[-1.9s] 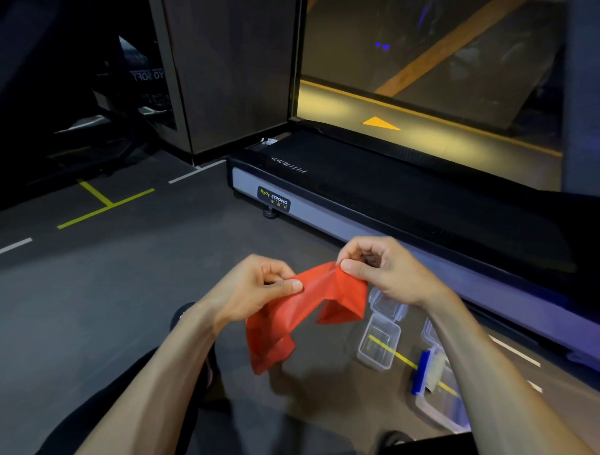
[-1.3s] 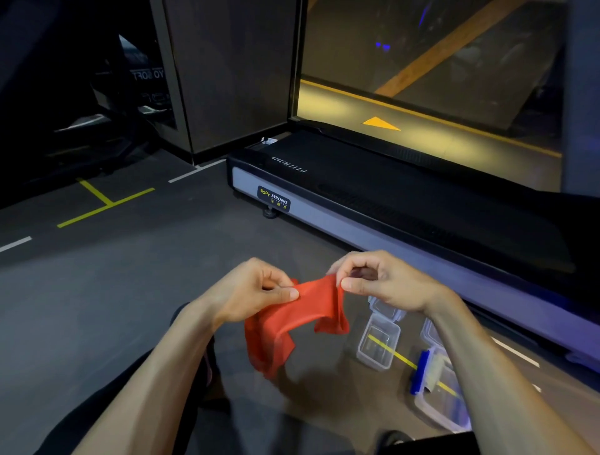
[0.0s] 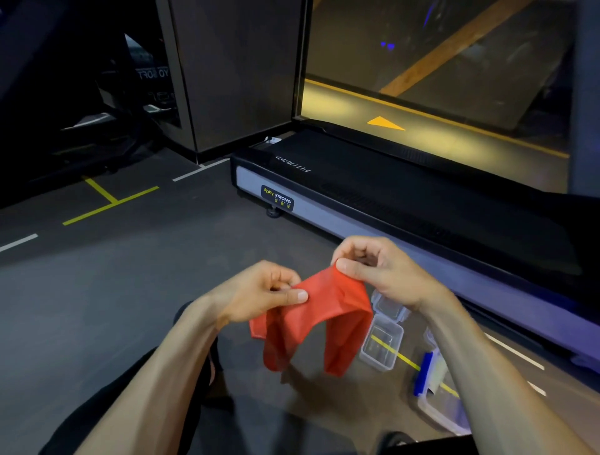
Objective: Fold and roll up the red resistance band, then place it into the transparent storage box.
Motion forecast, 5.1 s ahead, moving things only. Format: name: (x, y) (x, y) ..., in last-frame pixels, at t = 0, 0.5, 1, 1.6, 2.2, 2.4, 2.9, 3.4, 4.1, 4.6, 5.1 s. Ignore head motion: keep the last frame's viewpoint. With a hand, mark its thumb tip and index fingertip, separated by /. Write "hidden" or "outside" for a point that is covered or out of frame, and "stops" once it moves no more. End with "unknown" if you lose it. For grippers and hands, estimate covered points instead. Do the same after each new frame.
red resistance band: (314, 305) (314, 297) (313, 301) (295, 326) (315, 299) (313, 305) (314, 300) (295, 329) (315, 301) stops
left hand: (308, 298)/(298, 307) (308, 291)/(304, 292) (306, 284)/(304, 292) (308, 294)/(294, 305) (307, 289)/(305, 289) (309, 290)/(304, 289) (305, 282)/(302, 290) (309, 298)/(303, 305) (308, 286)/(306, 291) stops
right hand: (336, 265)/(334, 269) (347, 262)/(345, 266) (343, 271)/(343, 274) (305, 293)/(302, 295) (349, 261)/(346, 265) (349, 261)/(347, 265) (347, 262)/(346, 266) (305, 289)/(303, 293) (344, 262)/(344, 267) (343, 262)/(342, 266) (342, 267)/(342, 270)

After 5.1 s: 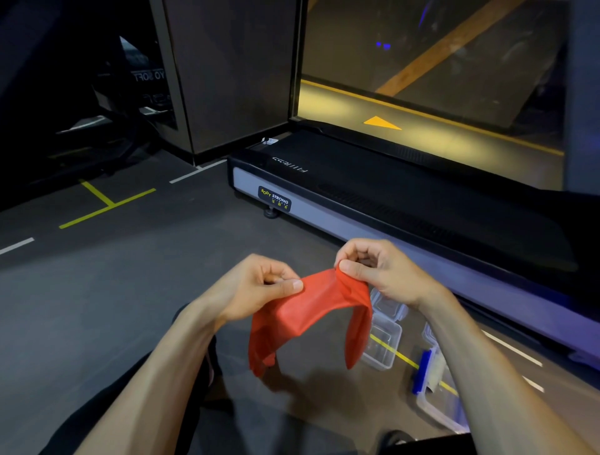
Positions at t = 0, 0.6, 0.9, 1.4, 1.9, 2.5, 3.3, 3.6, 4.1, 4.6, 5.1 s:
red resistance band: (309, 304) (292, 331) (314, 314) (314, 315) (311, 315) (307, 323) (316, 304) (315, 301) (312, 305) stops
left hand: (301, 284)/(302, 289) (308, 298)/(299, 308) (303, 298)/(300, 303) (306, 301)/(305, 298) (304, 302)/(304, 300) (310, 298)/(308, 301) (307, 290)/(305, 295) (305, 289)/(307, 291) (305, 294)/(304, 293) stops
right hand: (338, 266)/(338, 269) (308, 290)/(308, 293) (329, 272)/(330, 277) (340, 272)/(340, 277) (339, 275)/(339, 279) (324, 281)/(323, 284) (335, 256)/(335, 260) (345, 254)/(342, 258) (341, 260)/(340, 262) (339, 263)/(337, 266) (340, 266)/(339, 269)

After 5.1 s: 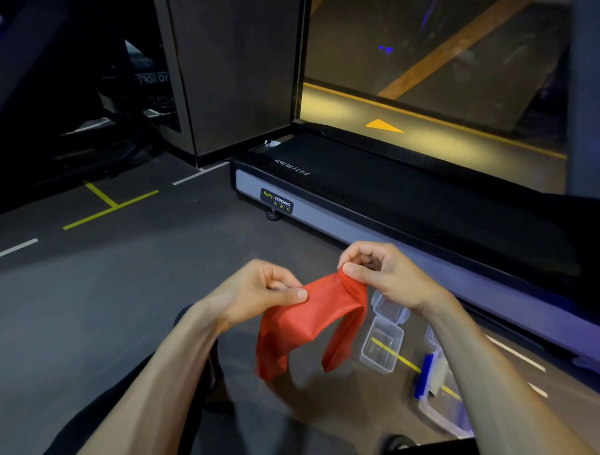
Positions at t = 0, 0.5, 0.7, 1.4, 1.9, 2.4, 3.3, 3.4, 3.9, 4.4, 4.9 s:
red resistance band: (315, 310) (297, 331) (287, 333) (316, 301) (302, 320) (297, 331) (313, 291) (312, 288) (310, 296) (302, 318) (294, 338)
left hand: (309, 295)/(304, 297) (306, 300)/(302, 304) (298, 299)/(289, 304) (304, 290)/(301, 295) (306, 294)/(301, 299) (305, 301)/(298, 308) (301, 281)/(298, 291) (298, 282)/(297, 288) (300, 287)/(297, 287) (302, 292)/(298, 296) (305, 305)/(302, 303)
right hand: (343, 269)/(341, 272) (310, 289)/(307, 291) (299, 290)/(297, 292) (341, 259)/(340, 263) (332, 275)/(330, 277) (305, 294)/(303, 298) (341, 265)/(341, 268) (341, 262)/(341, 266) (342, 262)/(340, 265) (335, 272)/(333, 276) (310, 290)/(309, 294)

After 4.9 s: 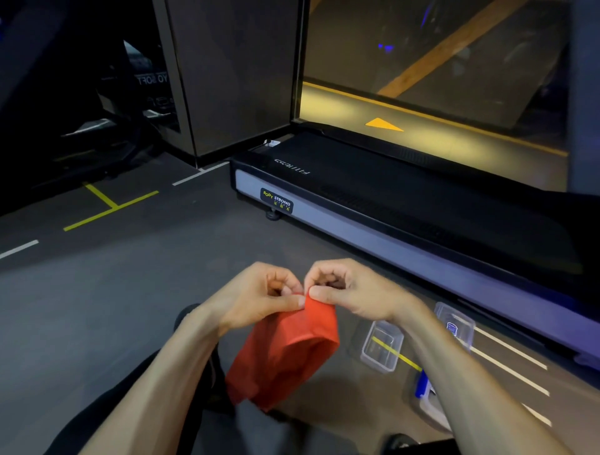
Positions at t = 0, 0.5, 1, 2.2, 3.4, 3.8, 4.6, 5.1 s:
red resistance band: (294, 338) (317, 303) (306, 318) (314, 303) (298, 328) (300, 328) (315, 304) (305, 320)
right hand: (309, 289)/(309, 293) (334, 268)/(333, 272) (334, 272)/(332, 276) (339, 258)/(338, 262) (307, 284)/(304, 287) (314, 281)/(313, 284) (331, 264)/(330, 270) (331, 279)/(329, 282)

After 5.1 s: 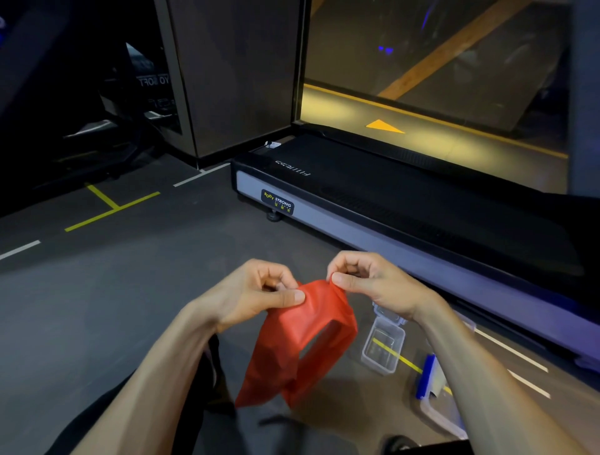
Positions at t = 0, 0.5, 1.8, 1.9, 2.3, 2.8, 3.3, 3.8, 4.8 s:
red resistance band: (306, 321) (298, 333) (316, 331) (316, 331) (320, 325) (319, 310) (315, 301) (319, 306) (297, 331)
left hand: (303, 298)/(297, 301) (305, 303)/(293, 306) (313, 315)/(311, 320) (313, 316)/(307, 322) (315, 317)/(309, 316) (311, 311)/(300, 310) (301, 286)/(301, 293) (304, 299)/(303, 297) (304, 302)/(299, 309)
right hand: (332, 280)/(330, 283) (302, 287)/(299, 289) (328, 277)/(326, 281) (330, 275)/(328, 280) (330, 273)/(331, 277) (332, 275)/(331, 279) (339, 270)/(338, 273) (341, 269)/(340, 273) (305, 300)/(303, 302)

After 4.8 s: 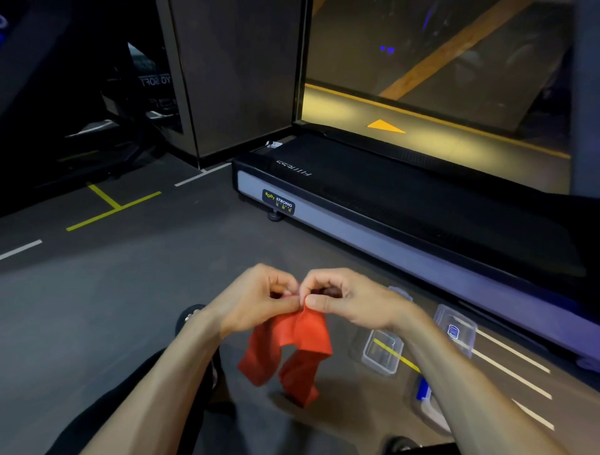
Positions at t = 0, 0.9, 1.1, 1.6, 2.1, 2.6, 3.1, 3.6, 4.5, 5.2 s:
red resistance band: (298, 332) (313, 316) (314, 315) (307, 321) (348, 322) (383, 320) (368, 310) (341, 295) (316, 309) (326, 307)
left hand: (305, 303)/(300, 309) (304, 310)/(300, 312) (302, 302)/(301, 306) (313, 300)/(306, 303) (350, 289)/(346, 287) (360, 310)/(356, 314) (353, 298)/(349, 298) (332, 276)/(331, 278) (321, 278)/(310, 285) (308, 295)/(305, 296)
right hand: (306, 300)/(304, 303) (333, 282)/(332, 287) (335, 282)/(335, 287) (336, 283)/(333, 287) (361, 287)/(360, 292) (396, 279)/(397, 285) (380, 269)/(378, 273) (360, 262)/(359, 267) (323, 267)/(322, 271) (345, 264)/(345, 271)

